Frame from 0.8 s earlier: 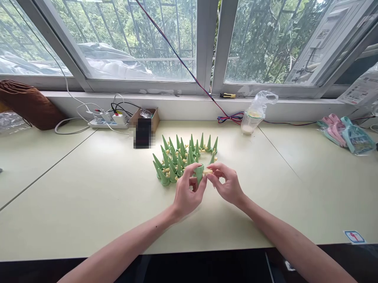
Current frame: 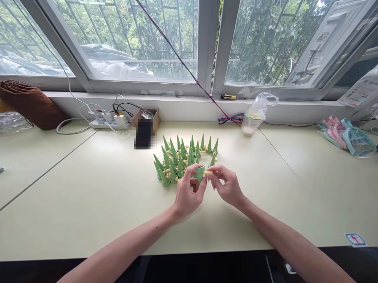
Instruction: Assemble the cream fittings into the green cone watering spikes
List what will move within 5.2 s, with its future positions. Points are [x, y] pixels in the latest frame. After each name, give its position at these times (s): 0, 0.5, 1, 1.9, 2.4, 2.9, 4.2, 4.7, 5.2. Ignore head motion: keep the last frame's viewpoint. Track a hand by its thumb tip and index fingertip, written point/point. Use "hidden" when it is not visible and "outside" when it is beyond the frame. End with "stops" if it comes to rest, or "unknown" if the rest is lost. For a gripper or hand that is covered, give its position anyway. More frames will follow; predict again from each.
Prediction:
right hand: [209, 174]/[207, 174] [210, 171]/[212, 181] [213, 169]/[211, 181] [209, 175]/[208, 175] [209, 174]/[208, 175] [211, 172]/[216, 187] stops

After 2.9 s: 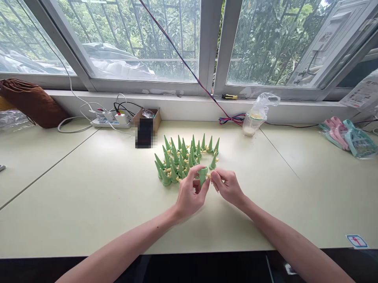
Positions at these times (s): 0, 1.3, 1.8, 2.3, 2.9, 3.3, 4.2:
left hand: [209, 181]/[206, 170] [211, 178]/[206, 167] [210, 181]/[208, 170] [213, 178]/[206, 169] [211, 181]/[207, 171] [209, 184]/[206, 172] [208, 186]/[215, 176]
right hand: [212, 171]/[217, 186] [214, 172]/[217, 185] [214, 169]/[219, 186] [214, 172]/[217, 184] [214, 171]/[218, 185] [214, 174]/[217, 187] [209, 175]/[224, 184]

